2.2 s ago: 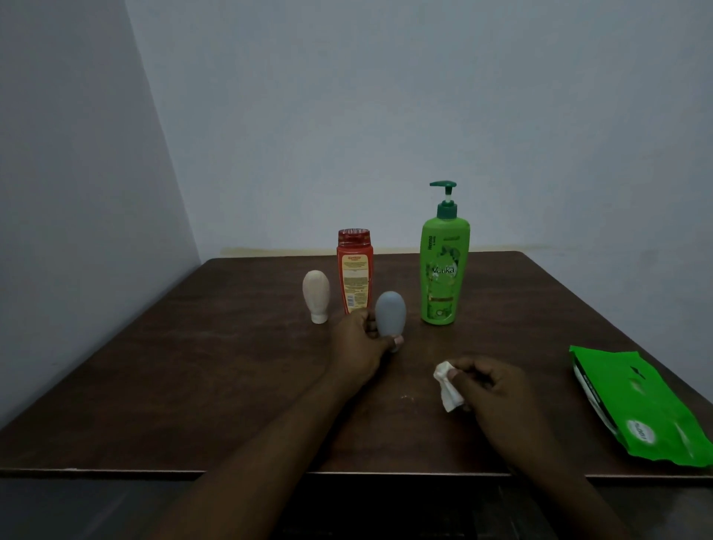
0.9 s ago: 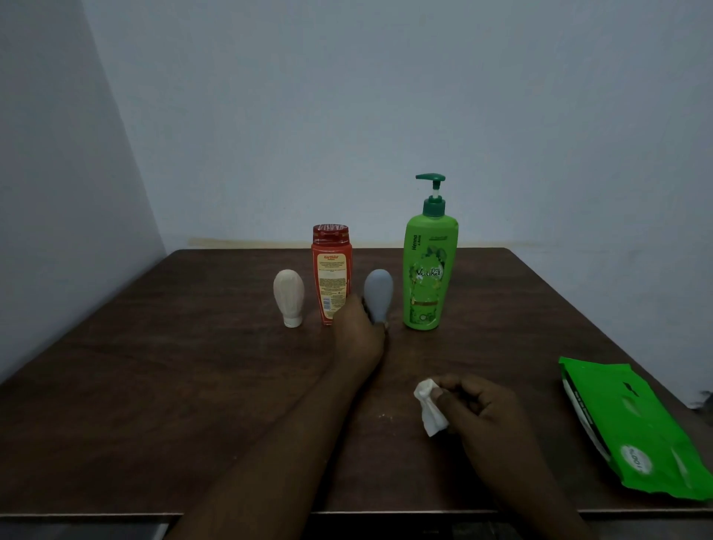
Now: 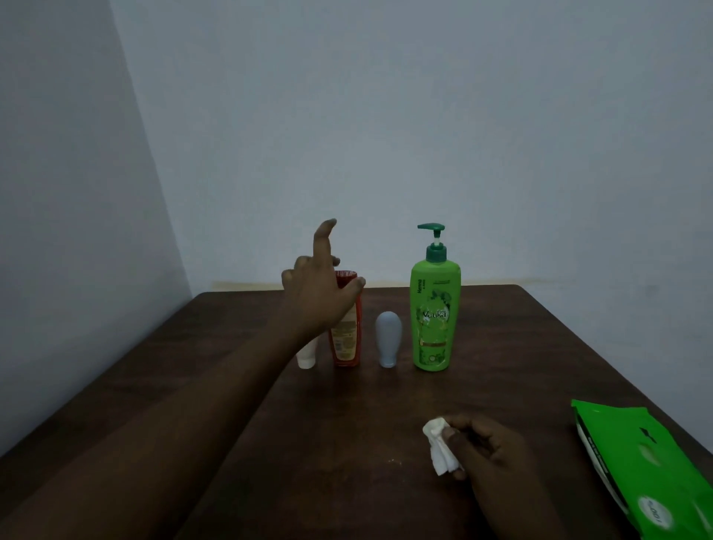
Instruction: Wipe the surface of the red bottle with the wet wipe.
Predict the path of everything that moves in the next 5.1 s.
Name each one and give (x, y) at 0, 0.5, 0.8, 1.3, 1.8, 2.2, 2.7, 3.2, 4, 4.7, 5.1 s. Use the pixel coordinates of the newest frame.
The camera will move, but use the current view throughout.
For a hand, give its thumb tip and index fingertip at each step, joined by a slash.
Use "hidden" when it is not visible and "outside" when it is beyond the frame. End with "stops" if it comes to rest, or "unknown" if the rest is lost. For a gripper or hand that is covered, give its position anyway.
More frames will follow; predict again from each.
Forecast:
red bottle: (345, 320) (340, 320) (326, 346) (362, 450) (363, 448) (364, 454) (370, 440) (372, 443) (371, 455) stops
white wet wipe: (440, 445) (441, 445) (444, 443) (444, 446) (442, 446) (357, 430) (320, 489) (312, 478) (382, 421) (359, 441) (375, 431)
left hand: (362, 278)/(329, 220) (349, 279)/(318, 219) (313, 310)/(269, 264) (296, 445)/(271, 401) (292, 520)/(291, 443) (303, 519)/(291, 454) (296, 525)/(289, 457) (297, 520)/(291, 460) (298, 524)/(285, 464) (301, 525)/(291, 459) (301, 522)/(298, 451)
right hand: (443, 432)/(431, 429) (446, 432)/(433, 433) (447, 426)/(432, 425) (448, 428)/(437, 421) (450, 427)/(438, 418) (373, 438)/(353, 422) (327, 532)/(304, 499) (317, 518)/(295, 483) (392, 422)/(386, 417) (361, 435)/(353, 423) (385, 425)/(382, 412)

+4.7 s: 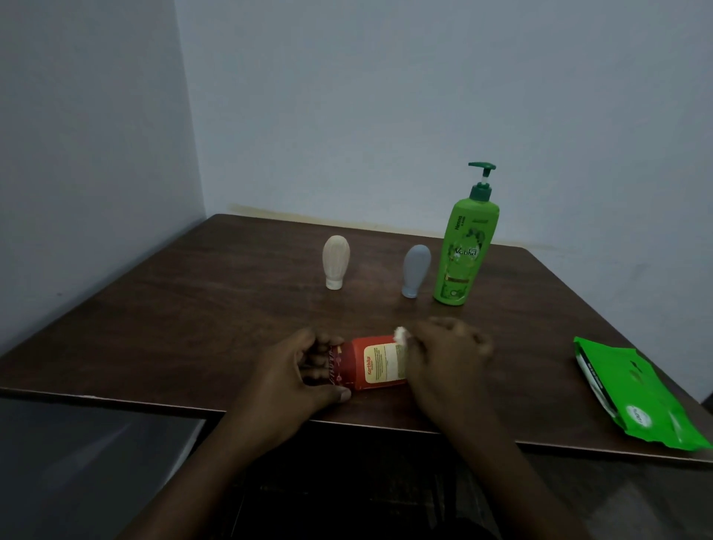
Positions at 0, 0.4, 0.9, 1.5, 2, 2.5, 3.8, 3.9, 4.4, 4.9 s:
white wet wipe: (401, 341) (412, 337) (353, 345) (443, 343) (379, 358) (435, 350) (359, 358) (347, 350) (351, 356) (361, 352)
left hand: (348, 399)/(343, 347) (348, 397)/(349, 341) (346, 393)/(348, 344) (357, 386)/(342, 334) (351, 375)/(349, 343) (349, 372)/(345, 339) (348, 385)/(353, 345) stops
right hand: (406, 335)/(396, 327) (425, 331)/(418, 324) (358, 363)/(340, 338) (447, 345)/(434, 325) (385, 381)/(366, 353) (441, 359)/(431, 331) (356, 362)/(345, 339) (341, 340)/(338, 333) (346, 353)/(337, 331) (350, 353)/(346, 329)

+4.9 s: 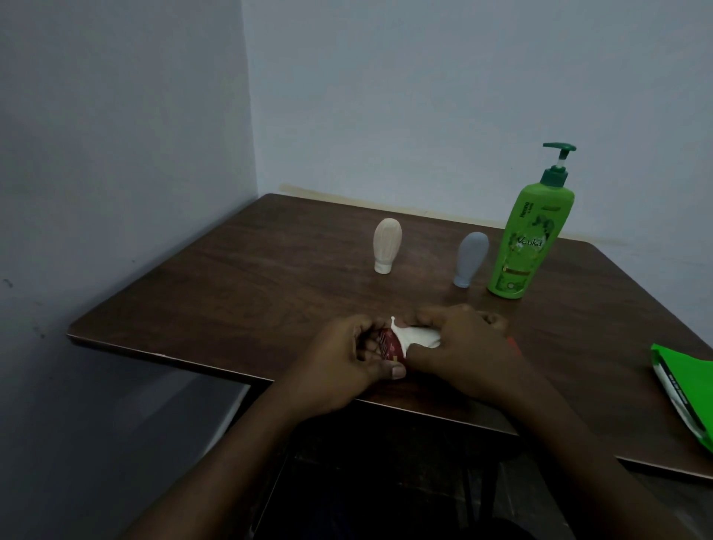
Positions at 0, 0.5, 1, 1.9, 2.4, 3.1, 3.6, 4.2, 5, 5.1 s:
red bottle: (444, 347) (446, 346) (445, 350) (453, 345) (455, 346) (469, 345) (455, 343) (449, 344) (442, 321) (446, 326)
white wet wipe: (414, 337) (410, 337) (463, 334) (404, 330) (509, 328) (502, 257) (454, 254) (457, 259) (541, 307) (534, 311)
left hand: (401, 371)/(405, 338) (400, 371)/(401, 335) (400, 374)/(395, 320) (395, 386)/(393, 333) (409, 368)/(401, 306) (504, 312)/(426, 168) (481, 313)/(395, 158) (472, 300)/(396, 156) (453, 246)/(427, 236) (432, 258)/(411, 263)
right hand: (404, 338)/(399, 313) (397, 338)/(397, 312) (449, 343)/(436, 313) (412, 335)/(405, 308) (513, 323)/(506, 322) (521, 268)/(506, 244) (486, 259)/(461, 239) (478, 273)/(452, 256) (560, 302)/(550, 292) (543, 313)/(530, 301)

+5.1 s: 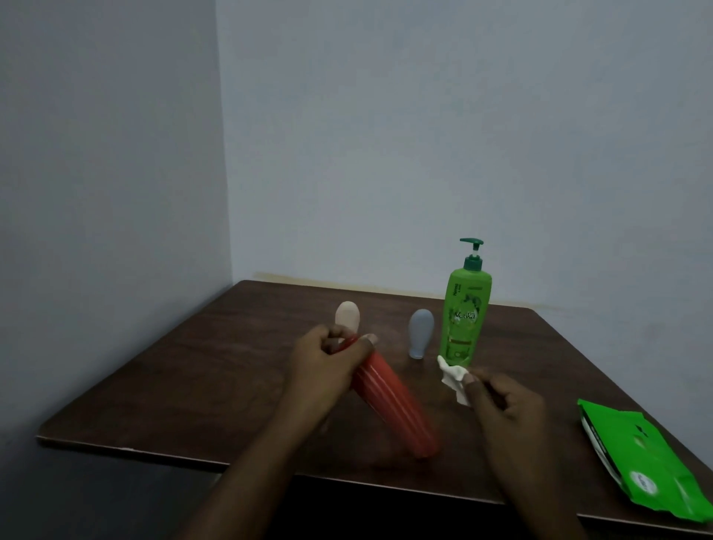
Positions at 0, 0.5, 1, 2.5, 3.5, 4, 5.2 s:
red bottle: (388, 397) (391, 424) (402, 423) (391, 425) stops
white wet wipe: (455, 379) (410, 385) (343, 408) (417, 403) (352, 407) (435, 399) (440, 408)
left hand: (372, 339)/(357, 343) (335, 385)/(340, 397) (343, 449)/(346, 404) (348, 453)/(341, 406) (347, 464)/(342, 412) (349, 465)/(342, 412) (346, 441)/(347, 399)
right hand: (463, 379)/(450, 370) (424, 392)/(412, 380) (359, 441)/(344, 423) (430, 424)/(417, 411) (370, 427)/(361, 408) (434, 401)/(444, 421) (444, 408)/(434, 406)

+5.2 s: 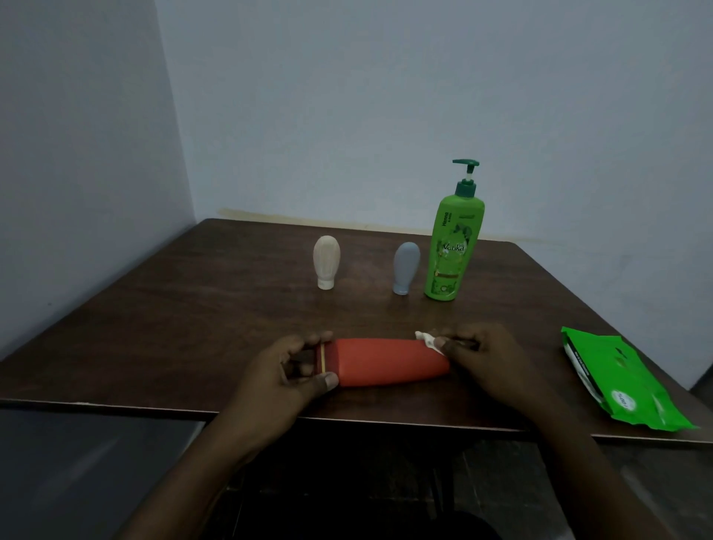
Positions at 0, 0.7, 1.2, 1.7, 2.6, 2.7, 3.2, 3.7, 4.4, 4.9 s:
white wet wipe: (430, 342) (416, 355) (440, 365) (371, 376) (379, 355) (412, 354) (339, 352) (402, 352) (341, 364) (343, 370)
right hand: (434, 341)/(424, 340) (412, 380)/(410, 348) (441, 377)/(433, 362) (372, 390)/(370, 375) (377, 367)/(380, 351) (404, 366)/(407, 353) (333, 362)/(334, 347) (393, 358)/(400, 352) (339, 361)/(346, 365) (353, 368)/(342, 367)

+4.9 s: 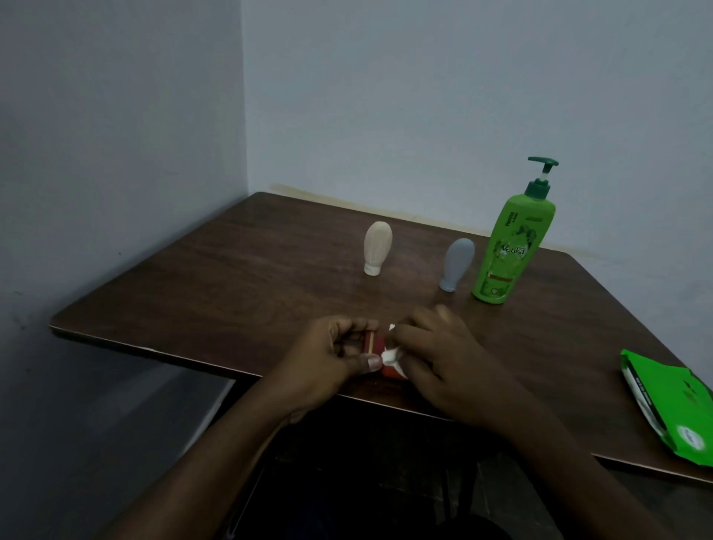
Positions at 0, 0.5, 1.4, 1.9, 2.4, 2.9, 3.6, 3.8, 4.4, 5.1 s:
white wet wipe: (392, 356) (386, 334) (474, 349) (381, 346) (398, 338) (474, 352) (430, 343) (381, 344) (418, 336) (433, 337)
left hand: (376, 363)/(383, 328) (379, 368)/(384, 330) (381, 370)/(375, 329) (375, 372)/(374, 328) (376, 382)/(370, 322) (376, 381)/(375, 331) (376, 382)/(377, 331) (374, 384)/(378, 335) (377, 388)/(368, 316) (383, 386)/(369, 321)
right hand: (403, 356)/(391, 354) (396, 331)/(394, 336) (478, 347)/(499, 368) (414, 365)/(394, 329) (412, 358)/(409, 329) (490, 370)/(479, 340) (452, 362)/(437, 328) (397, 379)/(378, 338) (428, 346)/(423, 353) (433, 345)/(426, 348)

